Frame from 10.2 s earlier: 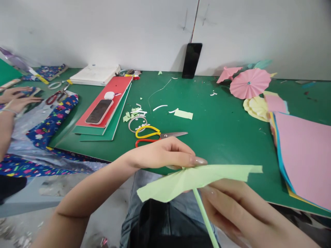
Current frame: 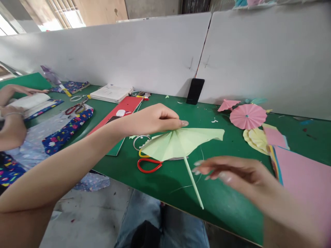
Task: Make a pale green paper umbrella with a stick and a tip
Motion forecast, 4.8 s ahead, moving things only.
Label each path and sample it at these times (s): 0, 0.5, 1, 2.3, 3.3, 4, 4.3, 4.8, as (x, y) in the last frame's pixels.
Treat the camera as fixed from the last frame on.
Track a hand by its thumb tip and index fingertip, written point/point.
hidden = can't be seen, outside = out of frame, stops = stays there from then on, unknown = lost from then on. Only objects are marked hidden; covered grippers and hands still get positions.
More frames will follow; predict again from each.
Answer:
pale green paper umbrella: (180, 144) (184, 151) (188, 153) (199, 177) (200, 192) (208, 172) (209, 168) (204, 156)
left hand: (188, 126)/(161, 127) (190, 135)/(172, 135) (193, 137)/(173, 137) (211, 158)/(182, 152) (208, 164)/(177, 150) (197, 122)/(182, 145) (155, 138)/(150, 153) (178, 193)/(178, 198)
right hand: (209, 162)/(198, 157) (187, 160)/(175, 162) (190, 162)/(181, 166) (202, 185)/(183, 204) (198, 181)/(176, 182) unknown

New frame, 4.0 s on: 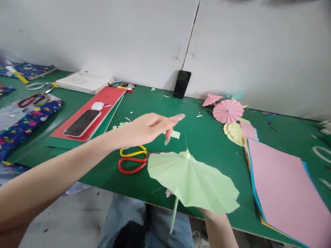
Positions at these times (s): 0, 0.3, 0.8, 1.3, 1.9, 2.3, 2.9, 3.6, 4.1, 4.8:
pale green paper umbrella: (192, 172) (194, 165) (189, 154) (184, 143) (185, 149) (184, 151) (182, 172) (193, 158) (200, 147) (205, 139)
left hand: (182, 120)/(166, 146) (135, 138)/(129, 156) (162, 196)/(162, 200) (174, 186)/(173, 202) (171, 189)/(167, 208) (170, 190)/(168, 207) (173, 192)/(177, 195) (144, 190)/(146, 188) (141, 185)/(142, 185) (145, 162)/(145, 163)

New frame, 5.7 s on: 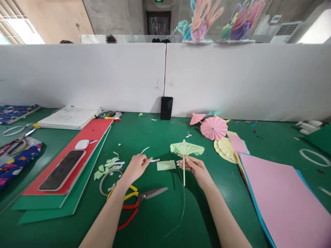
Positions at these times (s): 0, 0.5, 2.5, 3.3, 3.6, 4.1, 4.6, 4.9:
pale green paper umbrella: (186, 149) (189, 149) (201, 162) stops
thin white tape roll: (110, 182) (110, 182) hidden (154, 167) (157, 168) (156, 171) (154, 175) (158, 175)
left hand: (150, 158)/(145, 165) (114, 180)/(111, 184) unknown
right hand: (186, 157)/(180, 155) (188, 157)/(183, 154) outside/(194, 203) (164, 161)/(158, 172) (159, 166)/(158, 173) (169, 166)/(163, 177) (165, 167)/(163, 178) (164, 164)/(159, 172)

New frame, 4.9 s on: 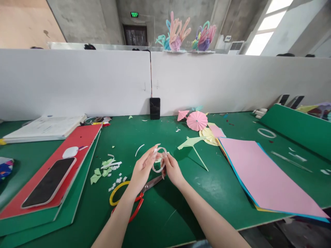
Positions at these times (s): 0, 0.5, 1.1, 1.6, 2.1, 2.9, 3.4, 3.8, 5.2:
thin white tape roll: (159, 160) (165, 153) (163, 156) (162, 156) (134, 146) (139, 147) (125, 131) (102, 125) hidden
pale green paper strip: (158, 157) (158, 157) (158, 157) (158, 157) (161, 158) (164, 151) (148, 136) (150, 133) (140, 144)
left hand: (155, 154)/(158, 147) (145, 156)/(147, 141) (150, 158)/(150, 144) (164, 166)/(163, 149) (138, 148)/(137, 138) (144, 149)/(141, 142) (143, 138)/(128, 119) (111, 123)/(110, 117) unknown
right hand: (162, 154)/(159, 162) (163, 153)/(159, 161) (162, 154)/(158, 163) (158, 157)/(156, 169) (163, 156)/(166, 152) (161, 153)/(164, 155) (150, 137)/(149, 131) (155, 129)/(150, 134) (148, 137)/(144, 147)

